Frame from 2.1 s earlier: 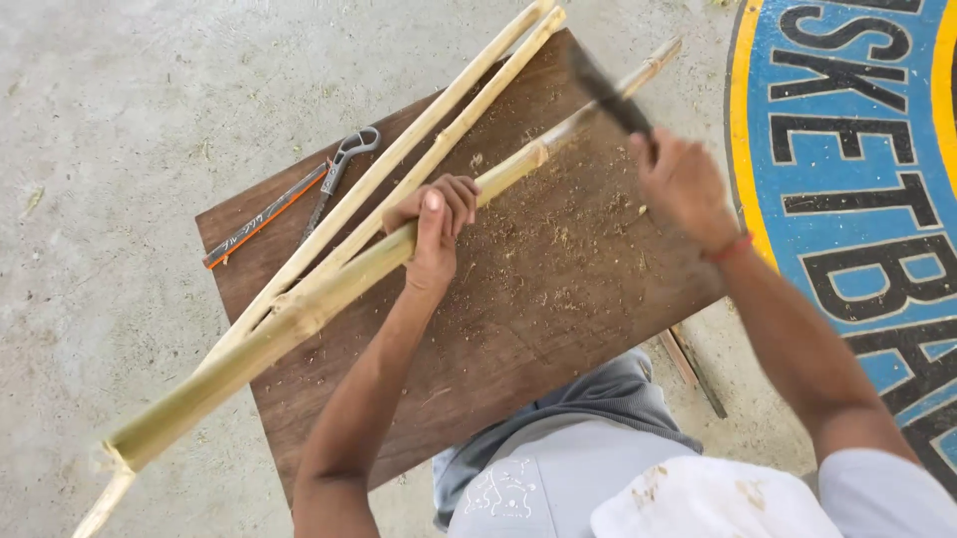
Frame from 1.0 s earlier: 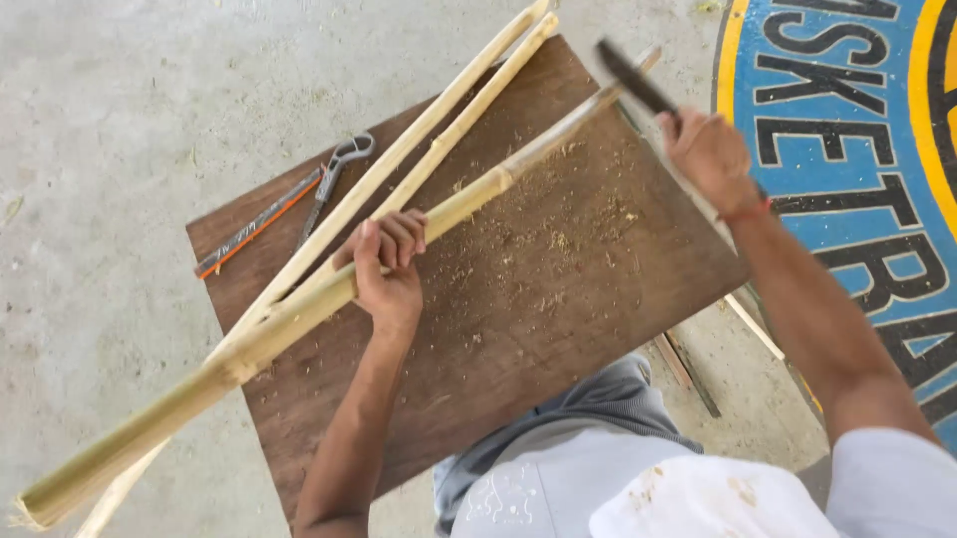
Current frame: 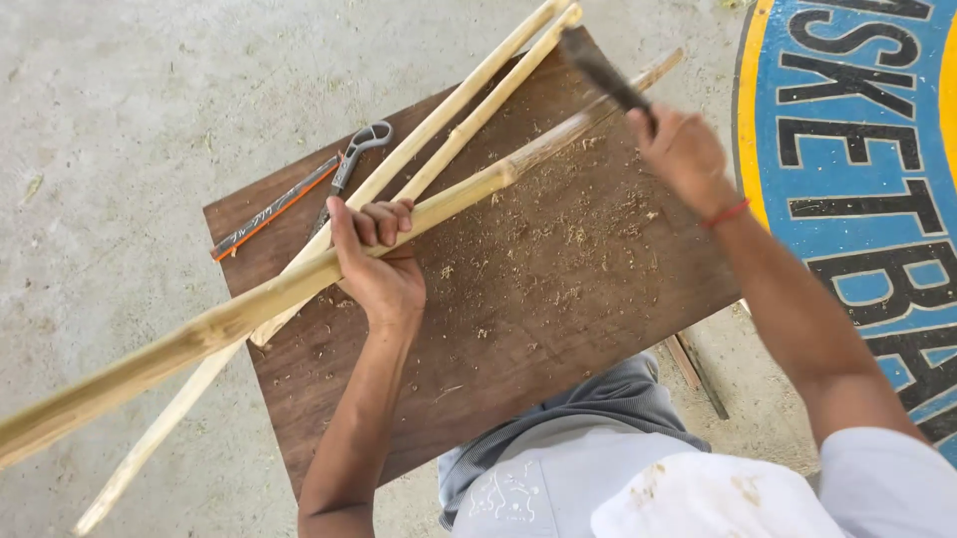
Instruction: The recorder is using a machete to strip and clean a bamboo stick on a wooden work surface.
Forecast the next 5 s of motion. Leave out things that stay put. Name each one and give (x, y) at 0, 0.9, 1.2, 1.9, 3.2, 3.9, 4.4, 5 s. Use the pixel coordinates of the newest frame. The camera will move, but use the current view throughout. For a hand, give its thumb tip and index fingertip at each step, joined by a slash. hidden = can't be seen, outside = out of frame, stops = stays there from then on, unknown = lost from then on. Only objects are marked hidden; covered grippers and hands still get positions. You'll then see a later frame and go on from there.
thick bamboo stick: (329, 269) (370, 308) (384, 321) (399, 324) (397, 328) (380, 314) (379, 311) (396, 329)
machete: (634, 105) (627, 114) (671, 89) (665, 117) (585, 185) (592, 181) (608, 145) (668, 124)
left hand: (330, 207)/(363, 241) (406, 260)/(432, 290) (421, 266)/(446, 301) (435, 261)/(460, 299) (433, 263)/(459, 299) (408, 250)/(437, 292) (408, 245)/(438, 289) (446, 270)/(460, 305)
right hand: (632, 111)/(648, 131) (629, 120)/(647, 132) (660, 75)/(674, 106) (652, 92)/(662, 128) (586, 170)/(599, 211) (582, 175)/(597, 208) (603, 137)/(607, 171) (653, 105)/(653, 141)

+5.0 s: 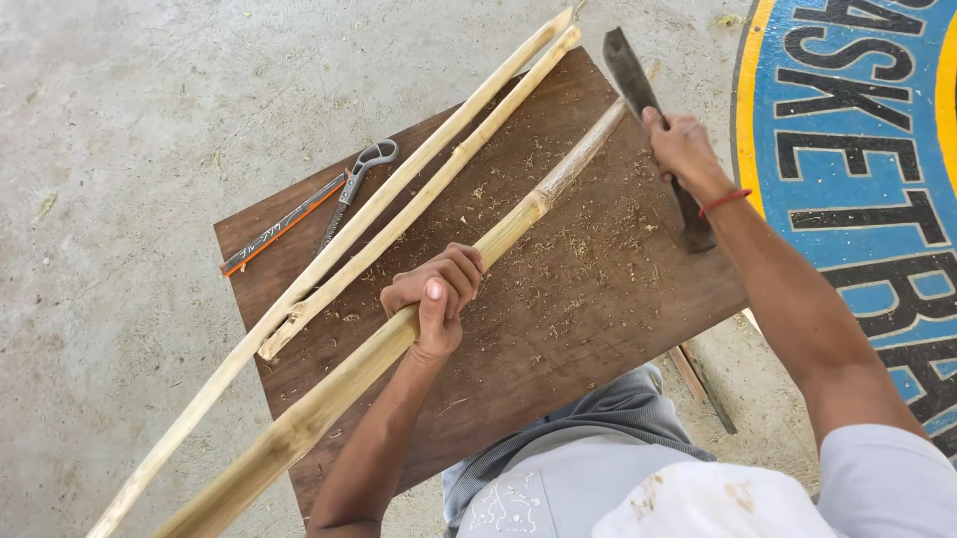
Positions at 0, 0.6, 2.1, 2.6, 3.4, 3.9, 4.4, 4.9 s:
thick bamboo stick: (392, 338) (391, 338) (362, 319) (363, 318) (362, 318) (361, 315) (327, 305) (331, 315)
machete: (658, 131) (584, 189) (582, 170) (554, 181) (566, 168) (545, 190) (620, 138) (590, 146)
left hand: (439, 279)/(454, 313) (431, 277)/(447, 315) (387, 261)/(418, 294) (380, 251)/(415, 293) (380, 254)/(414, 294) (379, 250)/(414, 290) (330, 244)/(368, 288) (342, 246)/(380, 287)
right hand: (643, 113)/(644, 148) (573, 179)/(588, 215) (573, 153)/(581, 191) (550, 177)/(559, 211) (563, 163)/(570, 198) (542, 184)/(552, 221) (607, 118)/(611, 150) (579, 134)/(576, 167)

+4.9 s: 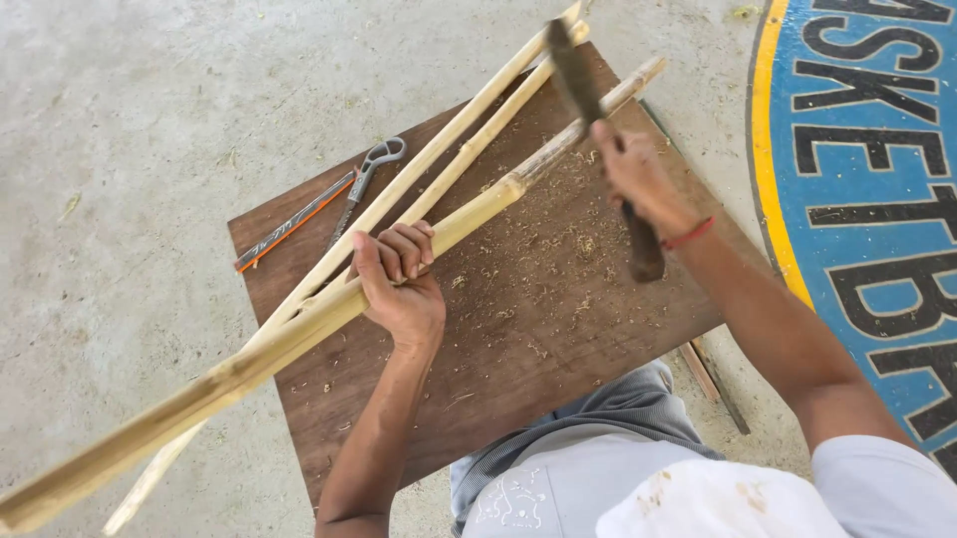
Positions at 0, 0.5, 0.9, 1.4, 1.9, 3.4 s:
thick bamboo stick: (344, 305) (362, 298) (366, 300) (366, 300) (363, 299) (378, 288)
machete: (603, 140) (597, 148) (571, 171) (592, 144) (601, 145) (596, 137)
left hand: (354, 237)/(392, 278) (372, 235)/(408, 272) (380, 233)/(414, 273) (383, 238)/(416, 276) (377, 233)/(413, 275) (378, 236)/(415, 257)
right hand: (592, 128)/(589, 162) (588, 139)/(595, 182) (567, 162)/(576, 202) (585, 131)/(579, 167) (594, 136)/(599, 176) (590, 126)/(593, 163)

